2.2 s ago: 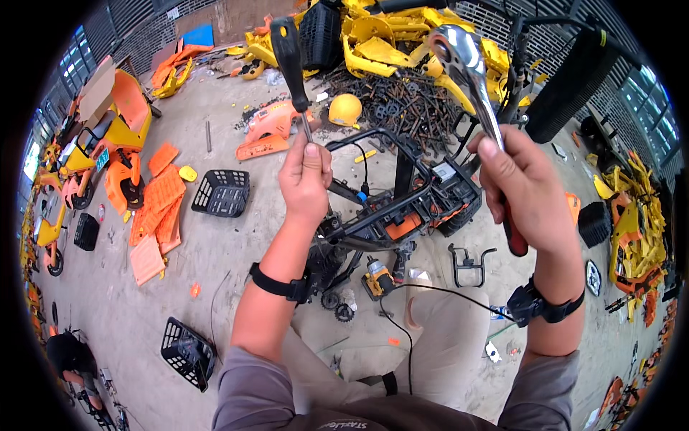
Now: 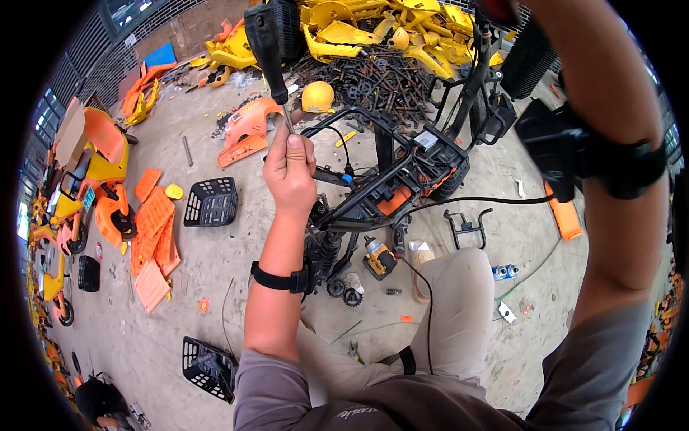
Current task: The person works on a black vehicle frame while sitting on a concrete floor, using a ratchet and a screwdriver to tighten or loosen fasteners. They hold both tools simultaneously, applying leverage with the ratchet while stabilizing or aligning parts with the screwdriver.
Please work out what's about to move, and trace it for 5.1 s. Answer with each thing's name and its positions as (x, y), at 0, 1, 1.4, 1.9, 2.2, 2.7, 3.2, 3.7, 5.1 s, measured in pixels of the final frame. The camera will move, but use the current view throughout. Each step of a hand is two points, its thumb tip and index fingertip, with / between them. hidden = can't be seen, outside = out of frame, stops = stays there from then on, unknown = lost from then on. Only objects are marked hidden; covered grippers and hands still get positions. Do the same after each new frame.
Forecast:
long black-handled screwdriver: (285, 111) (221, 144) (215, 144) (223, 144) (207, 150) (172, 166) (200, 145) (208, 141) (333, 104)
chrome ratchet wrench with red grip: (497, 9) (338, 167) (310, 178) (317, 176) (318, 175) (322, 172) (323, 172) (322, 173) (330, 181)
left hand: (295, 134)/(298, 112) (247, 160)/(239, 131) (243, 162)/(232, 132) (241, 169)/(228, 132) (226, 171)/(217, 140) (193, 175)/(186, 151) (217, 167)/(209, 143) (227, 163)/(224, 138) (330, 135)/(331, 113)
right hand: outside (337, 192)/(336, 177) (321, 203)/(319, 188) (327, 207)/(323, 195) (328, 210)/(324, 197) (331, 210)/(326, 192) (334, 210)/(328, 195) (333, 210)/(328, 197) (323, 194)/(319, 183)

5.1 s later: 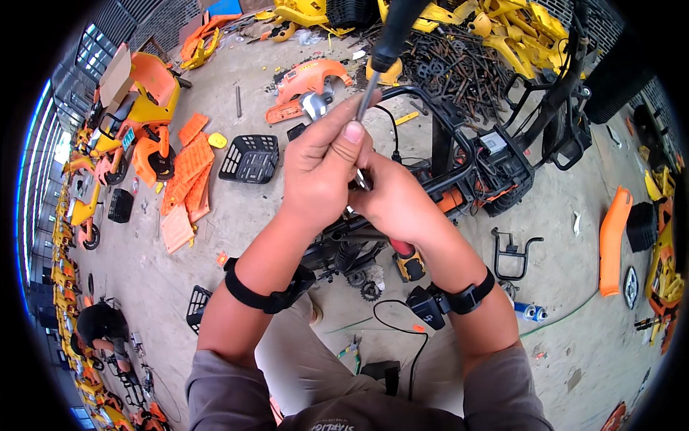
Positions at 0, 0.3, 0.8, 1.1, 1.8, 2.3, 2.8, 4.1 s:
long black-handled screwdriver: (374, 82) (386, 81) (388, 94) (394, 96) (345, 86) (317, 86) (317, 88) (301, 100)
chrome ratchet wrench with red grip: (362, 180) (454, 153) (592, 136) hidden hidden hidden hidden hidden
left hand: (361, 125)/(372, 95) (369, 118)/(382, 94) (371, 129)/(382, 107) (372, 129)/(386, 107) (333, 120)/(352, 96) (315, 122)/(336, 94) (319, 126)/(341, 96) (296, 135)/(322, 110)
right hand: (348, 194)/(348, 179) (433, 153)/(429, 145) (569, 162)/(566, 129) (621, 72)/(616, 59) unknown

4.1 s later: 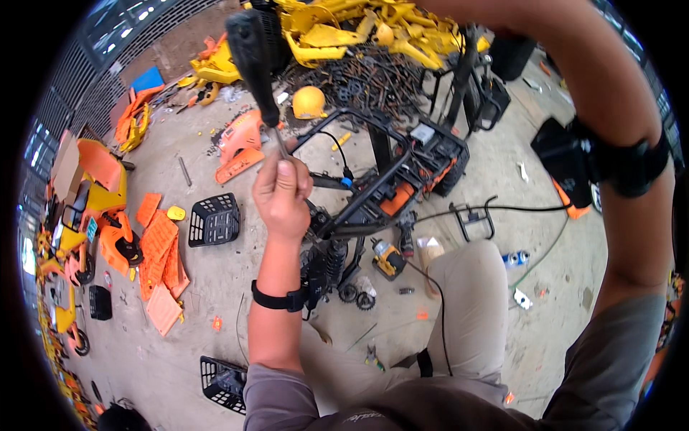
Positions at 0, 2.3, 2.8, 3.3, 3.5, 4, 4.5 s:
long black-handled screwdriver: (277, 134) (245, 153) (209, 176) (180, 195) (196, 188) (203, 189) (202, 173)
chrome ratchet wrench with red grip: hidden (317, 175) (310, 187) (315, 183) stops
left hand: (281, 159)/(293, 138) (257, 173)/(271, 155) (233, 193)/(241, 175) (203, 210)/(204, 188) (219, 203)/(225, 182) (230, 203)/(234, 182) (226, 187)/(229, 169)
right hand: outside (332, 206)/(331, 196) (325, 212)/(326, 203) stops

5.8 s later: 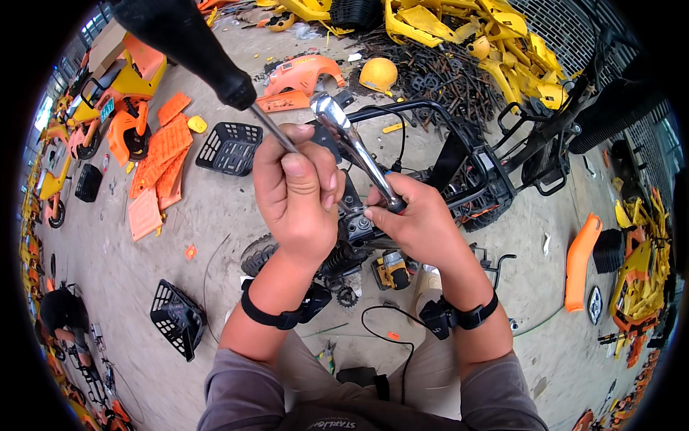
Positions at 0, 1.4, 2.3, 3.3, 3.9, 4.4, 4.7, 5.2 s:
long black-handled screwdriver: (264, 117) (220, 85) (331, 206) (252, 178) (191, 142) (212, 127) (219, 122) (226, 116)
left hand: (292, 159)/(310, 127) (245, 115)/(268, 96) (354, 234)/(348, 218) (263, 196)/(289, 183) (204, 161)/(234, 115) (222, 155)/(242, 88) (221, 154)/(268, 104) (234, 149)/(272, 101)

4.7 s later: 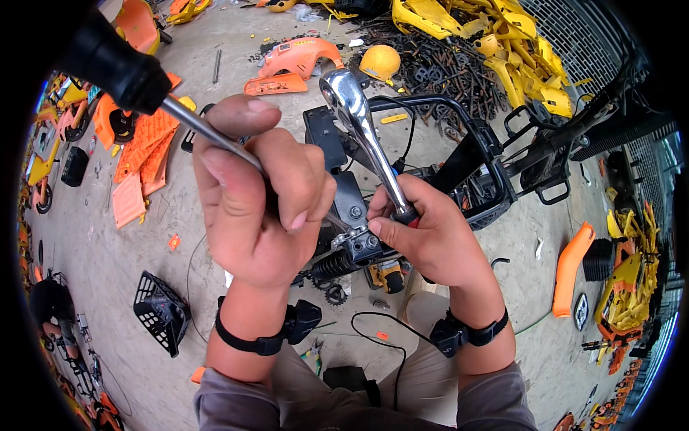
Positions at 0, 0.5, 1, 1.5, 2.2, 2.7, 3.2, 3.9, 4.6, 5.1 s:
long black-handled screwdriver: (185, 115) (193, 107) (218, 102) (244, 152) hidden hidden (402, 98) (286, 81) (320, 99) (382, 117)
chrome ratchet wrench with red grip: (384, 172) (383, 172) (382, 173) (378, 172) (401, 152) (372, 146) (382, 187) (370, 165) (370, 169) (584, 162)
left hand: (189, 164)/(260, 87) (206, 158)/(268, 83) (234, 153)/(303, 174) (250, 191)/(309, 200) (377, 164)/(374, 184) (422, 145)/(412, 166) (394, 138)/(388, 184) (300, 121)/(332, 167) (329, 143)/(353, 181) (384, 159)/(378, 189)
right hand: (372, 227)/(376, 209) (372, 228)/(376, 209) (373, 226)/(376, 209) (371, 223)/(375, 206) (386, 195)/(385, 183) (374, 203)/(368, 177) (368, 219)/(374, 199) (364, 219)/(371, 202) (364, 219)/(371, 200) (566, 216)/(566, 195)

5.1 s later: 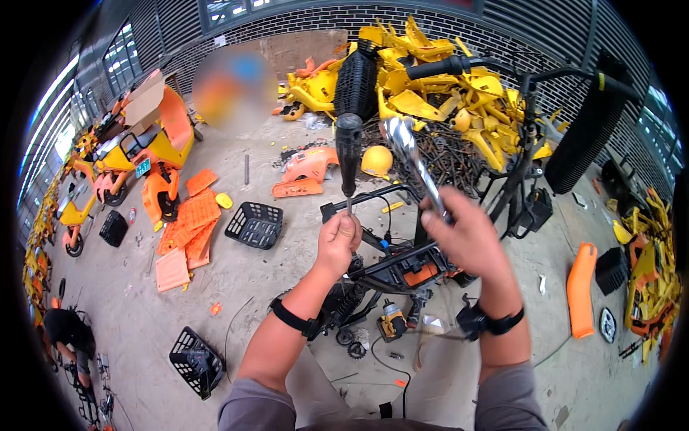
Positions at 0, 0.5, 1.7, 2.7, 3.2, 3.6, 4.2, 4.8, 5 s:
long black-handled screwdriver: (349, 203) (341, 197) (298, 198) (259, 204) (275, 213) (277, 218) (297, 223) (300, 180) (311, 176)
chrome ratchet wrench with red grip: (431, 191) (422, 100) (389, 225) (358, 249) stops
left hand: (349, 218)/(354, 236) (341, 213)/(349, 231) (305, 210)/(322, 225) (271, 218)/(296, 230) (286, 225)/(310, 239) (290, 229)/(313, 245) (309, 233)/(326, 249) (309, 198)/(324, 217) (316, 193)/(329, 211)
right hand: (427, 218)/(429, 210) (439, 126)/(430, 113) (381, 248)/(379, 242) (360, 261)/(366, 259) (362, 261)/(365, 257) (361, 259)/(366, 257) (363, 258)/(371, 260) stops

